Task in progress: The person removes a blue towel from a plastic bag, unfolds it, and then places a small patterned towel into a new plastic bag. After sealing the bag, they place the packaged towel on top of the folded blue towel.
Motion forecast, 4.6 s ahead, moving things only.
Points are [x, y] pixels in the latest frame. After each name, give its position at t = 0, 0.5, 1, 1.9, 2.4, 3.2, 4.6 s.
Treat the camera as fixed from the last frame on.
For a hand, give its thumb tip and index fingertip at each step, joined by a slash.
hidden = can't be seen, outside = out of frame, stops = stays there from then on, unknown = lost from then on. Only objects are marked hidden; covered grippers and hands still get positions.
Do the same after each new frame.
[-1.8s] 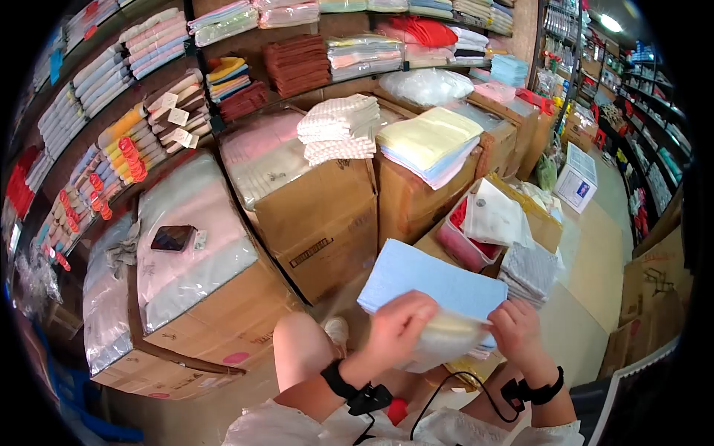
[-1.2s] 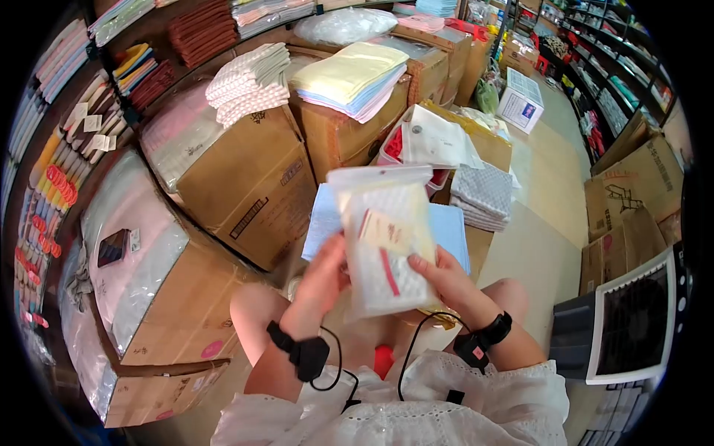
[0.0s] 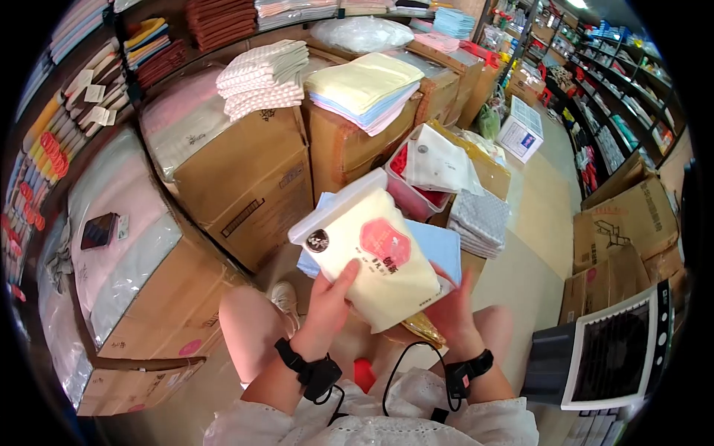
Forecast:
plastic pouch with yellow towel: [371, 252] [370, 268] [414, 252] hidden hidden hidden hidden
light blue towel: [433, 246] [433, 246] [433, 246] [433, 246] [433, 246] [368, 250] [366, 247]
left hand: [350, 261]/[351, 245] [336, 257]/[342, 245] [389, 326]/[397, 318] [369, 300]/[375, 302] [292, 268]/[292, 263] [316, 270]/[318, 267] [335, 258]/[337, 248]
right hand: [458, 263]/[425, 259] [425, 282]/[415, 273] [446, 268]/[438, 257] [374, 302]/[372, 286] [374, 293]/[383, 263] [344, 261]/[347, 254] [345, 259]/[356, 255]

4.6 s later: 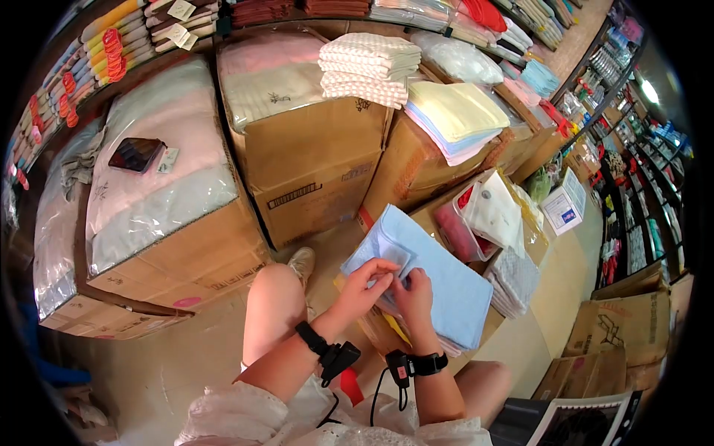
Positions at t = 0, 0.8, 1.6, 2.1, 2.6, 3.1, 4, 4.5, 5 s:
light blue towel: [421, 274] [432, 276] [453, 274] [458, 266] [448, 276] [452, 280] [450, 280] [457, 281] [468, 288]
left hand: [389, 275]/[394, 267] [372, 225]/[383, 232] [436, 296]/[439, 280] [414, 301]/[421, 262] [400, 301]/[411, 280] [407, 308]/[414, 301] [439, 245]/[441, 242] [443, 247]/[447, 229] [437, 305]/[450, 285]
right hand: [391, 277]/[402, 277] [386, 294]/[391, 282] [454, 277]/[438, 274] [458, 245]/[453, 240] [452, 266]/[450, 264] [451, 272]/[457, 269] [445, 287]/[460, 277] [443, 292]/[464, 279] [484, 305]/[486, 299]

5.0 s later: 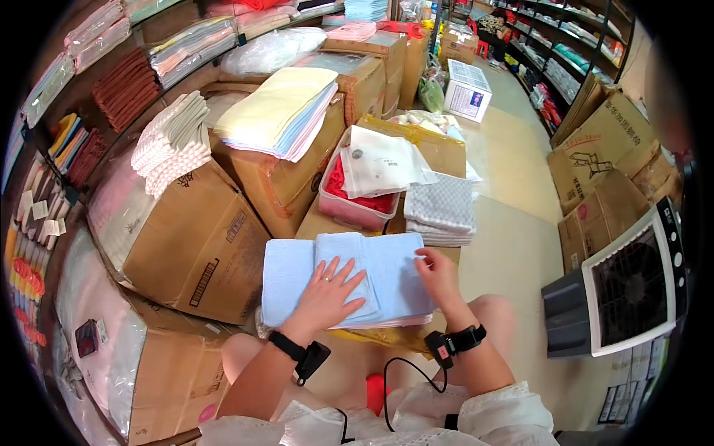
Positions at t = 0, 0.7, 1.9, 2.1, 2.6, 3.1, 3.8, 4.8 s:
light blue towel: [357, 277] [360, 275] [347, 276] [344, 276] [349, 278] [358, 275] [364, 312] [366, 313]
left hand: [361, 298]/[362, 271] [360, 302]/[364, 277] [336, 275]/[334, 266] [333, 272]/[330, 264] [338, 263]/[313, 244] [350, 272]/[336, 257] [358, 302]/[358, 284] [358, 294]/[355, 277]
right hand: [414, 262]/[416, 253] [413, 236]/[415, 228] [347, 270]/[358, 259] [343, 271]/[353, 260] [359, 269]/[355, 264] [373, 272]/[381, 258] [375, 284]/[381, 256] [373, 266]/[388, 260]

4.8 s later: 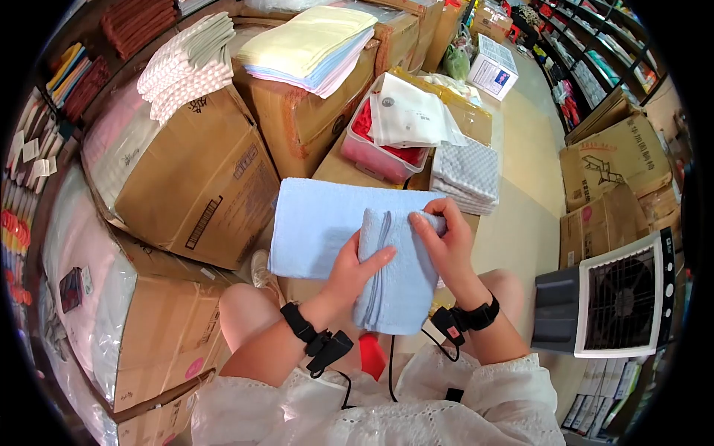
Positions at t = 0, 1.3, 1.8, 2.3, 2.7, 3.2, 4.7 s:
light blue towel: [397, 270] [387, 252] stops
small gray checkered towel with tag: [466, 168] [468, 166] [468, 161] [469, 158] [503, 165] [379, 237] [358, 232]
left hand: [392, 247]/[386, 228] [401, 264]/[391, 214] [402, 263]/[391, 214] [399, 263]/[386, 215] [399, 263]/[386, 214] [336, 228]/[352, 214] [300, 218]/[318, 216]
right hand: [413, 218]/[427, 214] [447, 187]/[457, 180] [461, 162]/[464, 167] [471, 146]/[477, 152] [547, 137]/[535, 141] [432, 205]/[431, 190] [403, 191]/[401, 191]

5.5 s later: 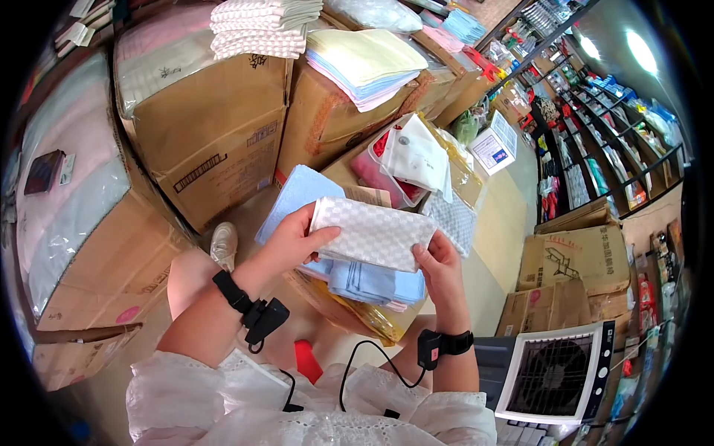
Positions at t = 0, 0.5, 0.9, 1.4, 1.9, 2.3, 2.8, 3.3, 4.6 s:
small gray checkered towel with tag: [373, 233] [355, 195] [352, 324] [365, 307] [409, 309] [398, 314] [411, 314] [409, 313] [379, 245]
left hand: [336, 227]/[338, 210] [313, 178]/[315, 163] [347, 303]/[353, 286] [366, 297]/[368, 278] [384, 345]/[383, 342] [376, 346]/[368, 338] [379, 348]/[367, 337] [383, 349]/[375, 351] [365, 272]/[359, 279]
right hand: [417, 242]/[417, 225] [430, 249]/[445, 219] [363, 319]/[357, 281] [386, 284]/[377, 270] [429, 287]/[422, 276] [422, 297]/[417, 281] [436, 296]/[433, 276] [430, 284]/[423, 274] [391, 218]/[390, 217]

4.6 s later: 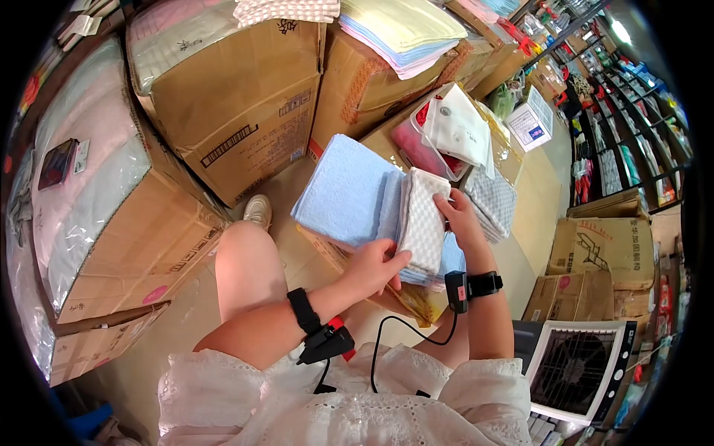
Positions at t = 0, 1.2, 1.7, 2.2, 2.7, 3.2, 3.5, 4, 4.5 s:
red ribbon strip: hidden hidden hidden hidden hidden hidden hidden [459, 146] [429, 200]
left hand: [409, 251]/[402, 258] [405, 247]/[392, 257] [411, 265]/[387, 273] [428, 250]/[434, 214] [427, 247]/[428, 214] [427, 248]/[427, 213] unknown
right hand: [435, 193]/[434, 192] [431, 202]/[443, 193] [429, 202]/[444, 191] [452, 207]/[453, 206] [428, 126]/[421, 121] [433, 124]/[429, 117] [421, 123]/[417, 125] [466, 148]/[461, 140] [430, 218]/[446, 182]

